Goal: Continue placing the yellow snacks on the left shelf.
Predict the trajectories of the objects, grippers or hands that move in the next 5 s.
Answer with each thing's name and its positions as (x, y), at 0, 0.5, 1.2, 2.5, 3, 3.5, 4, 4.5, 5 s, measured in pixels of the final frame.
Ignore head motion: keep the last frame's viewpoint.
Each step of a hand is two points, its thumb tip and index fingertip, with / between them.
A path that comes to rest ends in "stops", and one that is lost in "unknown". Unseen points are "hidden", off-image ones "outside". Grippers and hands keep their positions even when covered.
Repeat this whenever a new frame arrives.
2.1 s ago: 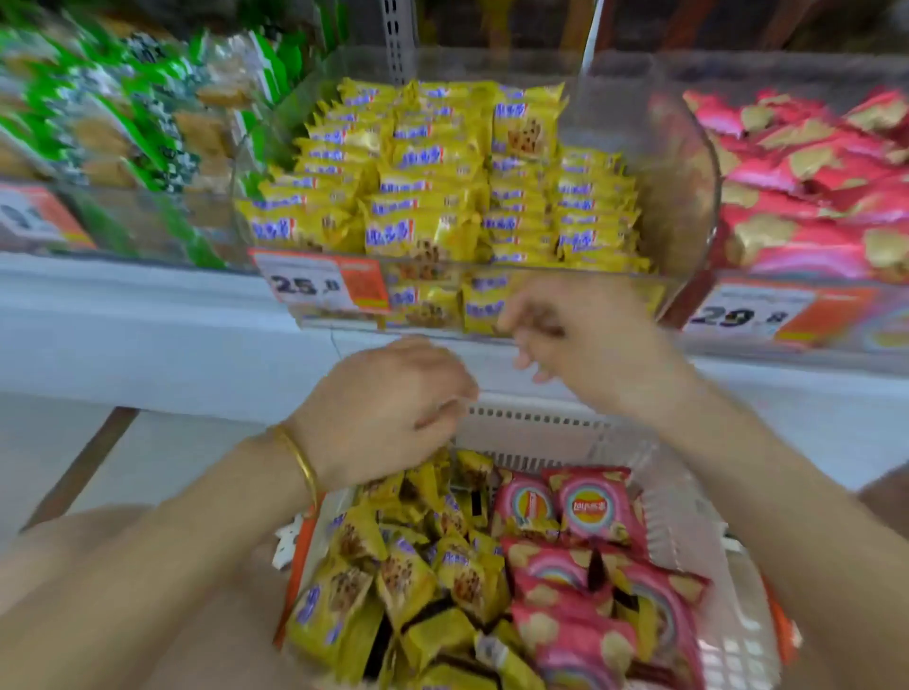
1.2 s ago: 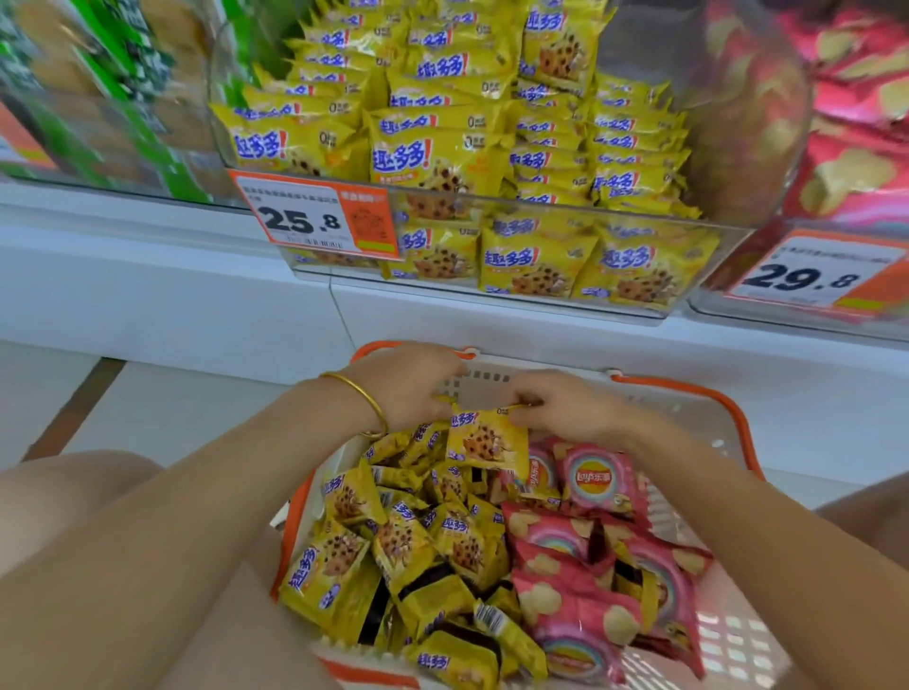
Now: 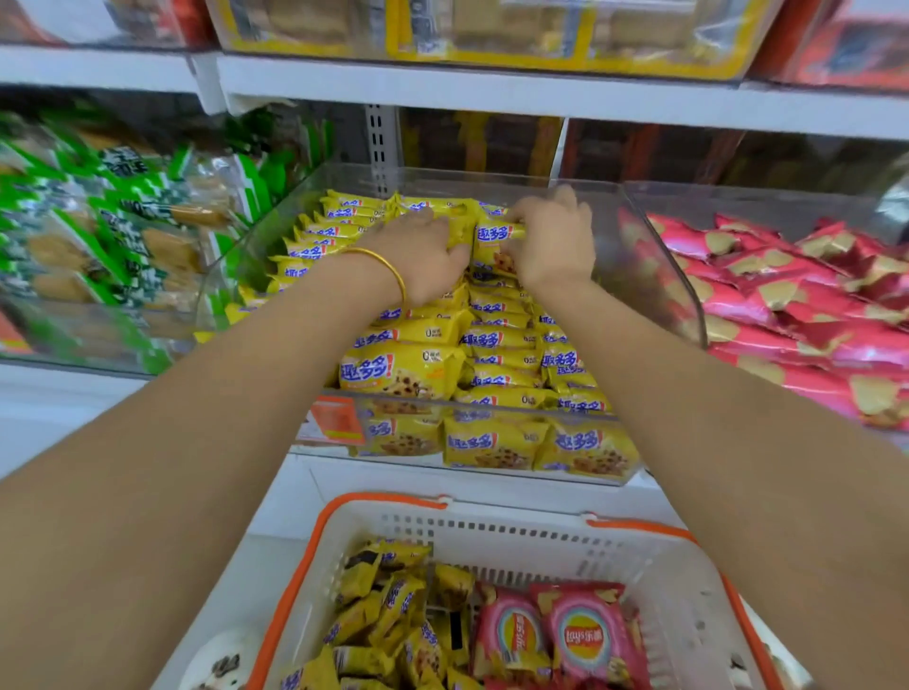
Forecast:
yellow cookie packet: hidden hidden hidden hidden (366, 573) (399, 556) (496, 526) (503, 264) (492, 261)
left hand: (460, 244)/(437, 232) (470, 242)/(443, 237) (481, 342)/(470, 310) (462, 389)/(477, 370) (360, 533)/(366, 523) (374, 555)/(379, 513) (475, 535)/(490, 491) (474, 322)/(454, 277) (460, 325)/(442, 308)
right hand: (514, 237)/(511, 209) (523, 240)/(511, 197) (519, 293)/(512, 251) (546, 263)/(517, 225) (397, 580)/(367, 563) (406, 548)/(408, 550) (484, 557)/(477, 440) (507, 259)/(521, 224) (482, 269)/(499, 226)

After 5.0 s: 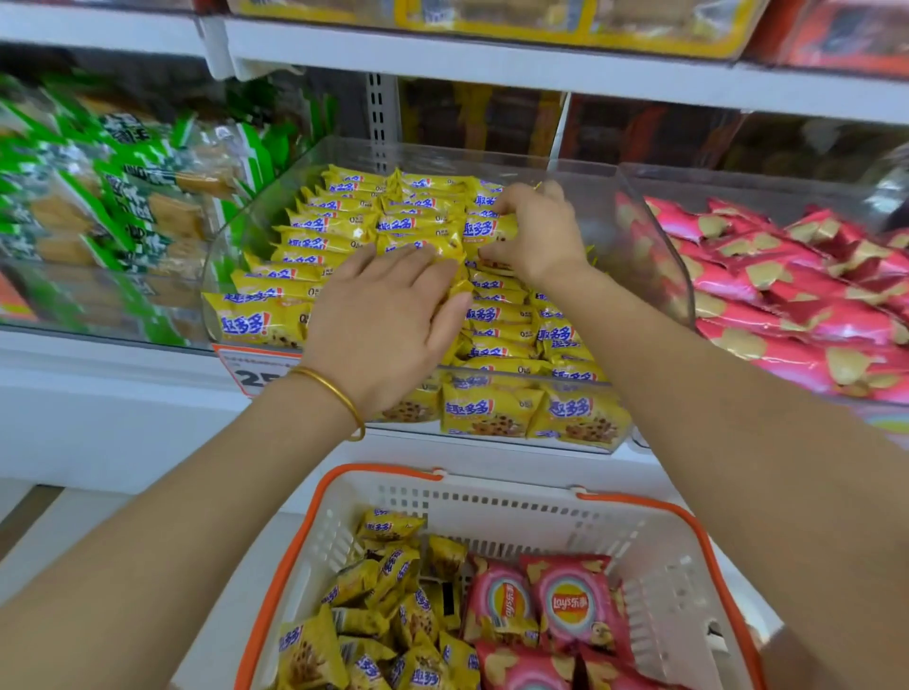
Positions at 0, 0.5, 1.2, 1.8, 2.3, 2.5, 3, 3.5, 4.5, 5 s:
yellow cookie packet: (395, 572) (395, 572) (403, 564) (496, 490) (510, 262) (491, 244) (498, 258) (502, 272) (502, 272) hidden
yellow cookie packet: hidden hidden hidden hidden hidden hidden hidden (384, 566) (466, 523) (537, 332)
left hand: (460, 294)/(442, 281) (428, 502)/(429, 488) (392, 489)/(395, 479) (503, 453)/(487, 446) (467, 316)/(451, 278) (460, 321)/(447, 281) (454, 336)/(453, 300) (392, 529)/(384, 516) (462, 535)/(460, 485) (486, 308)/(457, 267)
right hand: (482, 245)/(499, 203) (491, 438)/(479, 437) (420, 558)/(424, 542) (492, 496)/(502, 454) (516, 255)/(510, 212) (483, 241)/(475, 198) (515, 241)/(503, 194) (405, 565)/(386, 538) (501, 499)/(491, 508) (531, 347)/(544, 306)

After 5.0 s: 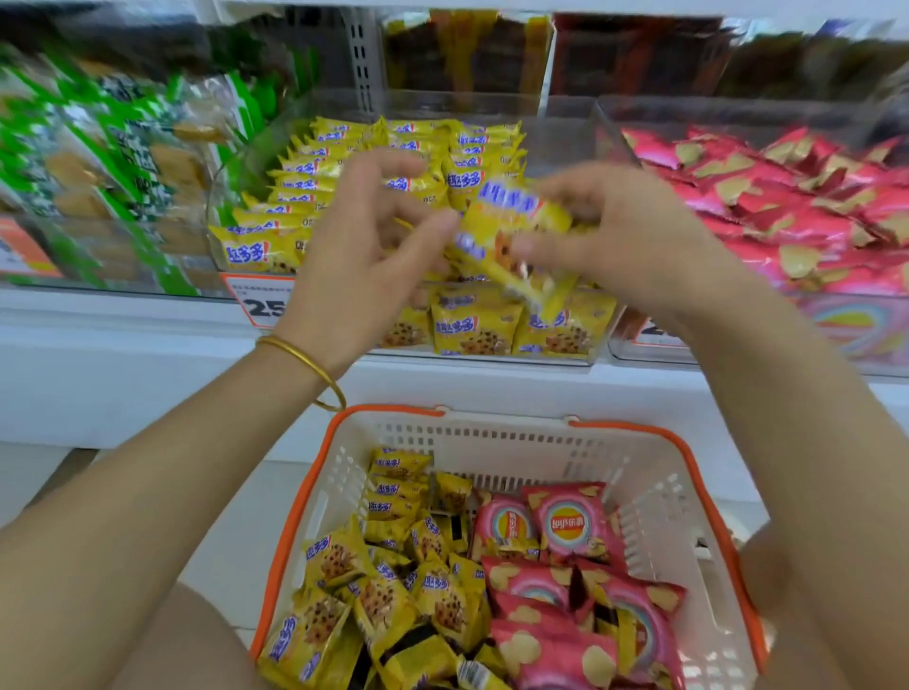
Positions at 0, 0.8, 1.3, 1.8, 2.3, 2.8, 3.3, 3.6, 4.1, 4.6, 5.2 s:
yellow cookie packet: (508, 239) (476, 197) (485, 201) (485, 201) (485, 201) (485, 201) (485, 201) hidden hidden hidden hidden
yellow cookie packet: hidden hidden hidden (390, 509) (461, 468) (498, 428) (510, 391) (511, 200) (477, 217) stops
left hand: (457, 210)/(429, 175) (445, 260)/(431, 224) (416, 370)/(422, 360) (382, 433)/(385, 423) (449, 453)/(451, 407) (502, 412)/(478, 383) (509, 376)/(504, 337) (432, 260)/(433, 214) (431, 259)/(428, 214) (435, 309)/(441, 287) (393, 447)/(388, 450)
right hand: (501, 248)/(515, 216) (471, 202)/(481, 149) (472, 324)/(463, 304) (383, 533)/(377, 516) (474, 446)/(465, 449) (497, 439)/(493, 408) (504, 413)/(503, 361) (506, 212)/(525, 159) (473, 214)/(482, 178) (505, 226)/(496, 199) (372, 595)/(400, 552)

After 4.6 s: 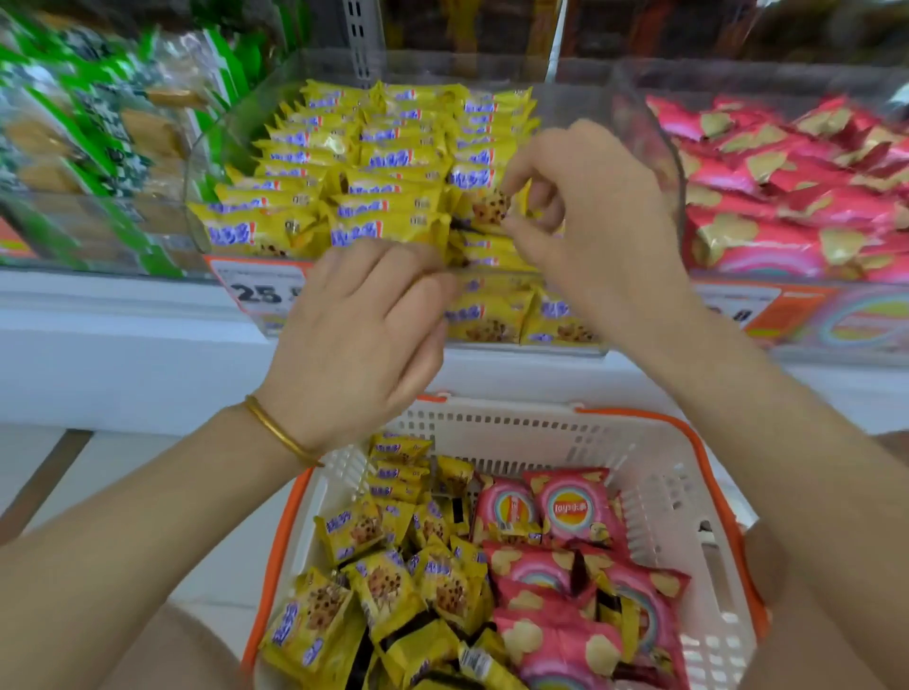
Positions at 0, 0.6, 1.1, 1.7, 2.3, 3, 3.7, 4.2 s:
yellow cookie packet: (384, 590) (382, 589) (479, 452) (492, 209) (494, 212) (490, 222) (490, 222) hidden
yellow cookie packet: (449, 586) (449, 586) (449, 586) (449, 586) (449, 586) (431, 585) (510, 379) (484, 216)
left hand: (439, 304)/(445, 279) (393, 445)/(388, 447) (469, 419)/(472, 378) (450, 266)/(439, 211) (443, 273)/(442, 213) (416, 478)/(407, 468) (441, 259)/(453, 201) (431, 259)/(417, 202)
right hand: (516, 211)/(508, 181) (372, 591)/(399, 545) (477, 471)/(474, 422) (488, 209)/(492, 160) (500, 207)/(502, 149) (437, 608)/(449, 573) (500, 371)/(497, 326) (476, 221)/(476, 178)

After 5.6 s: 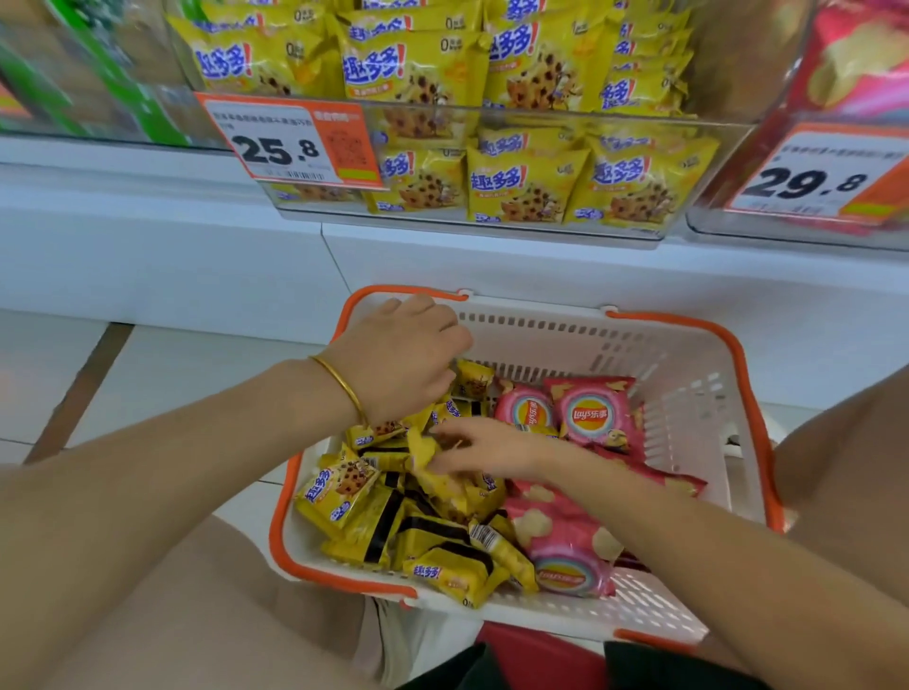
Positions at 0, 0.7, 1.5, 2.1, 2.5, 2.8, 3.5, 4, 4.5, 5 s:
yellow cookie packet: (438, 467) (528, 301) (528, 78) (541, 83) stops
yellow cookie packet: hidden (450, 467) (450, 467) (450, 467) (443, 464) (451, 463) (670, 184) outside outside outside
left hand: (459, 365)/(471, 338) (529, 283)/(518, 232) (462, 120)/(462, 46) (493, 259)/(501, 237) (468, 341)/(466, 322) (456, 348)/(451, 336) (629, 167)/(619, 122) outside outside outside
right hand: (422, 467)/(419, 445) (531, 315)/(535, 272) (522, 87)/(517, 25) (605, 205)/(578, 171) (450, 452)/(459, 414) (444, 462)/(463, 425) (617, 204)/(637, 148) outside outside outside

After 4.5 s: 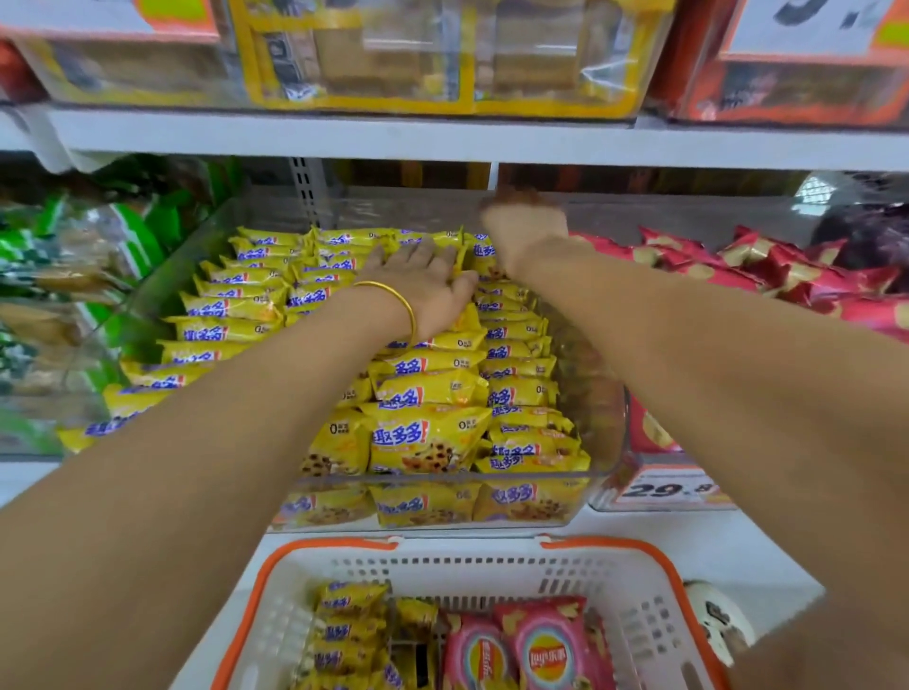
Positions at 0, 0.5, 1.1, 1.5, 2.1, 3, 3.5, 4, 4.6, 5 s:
yellow cookie packet: (490, 253) (509, 271) hidden hidden hidden hidden hidden hidden hidden hidden
yellow cookie packet: hidden hidden outside outside outside (538, 348) (495, 273) (500, 272) (504, 310) (504, 310)
left hand: (472, 270)/(452, 239) (474, 361)/(467, 329) (413, 666)/(410, 650) (396, 660)/(399, 644) outside/(386, 657) (417, 321)/(408, 295) (470, 302)/(446, 257) (476, 297)/(453, 261) (371, 636)/(384, 605) (371, 632)/(367, 611)
right hand: (522, 231)/(501, 206) (560, 325)/(506, 307) outside outside outside (504, 349)/(550, 313) (511, 251)/(493, 238) (524, 233)/(504, 229) (416, 646)/(396, 651) outside/(383, 654)

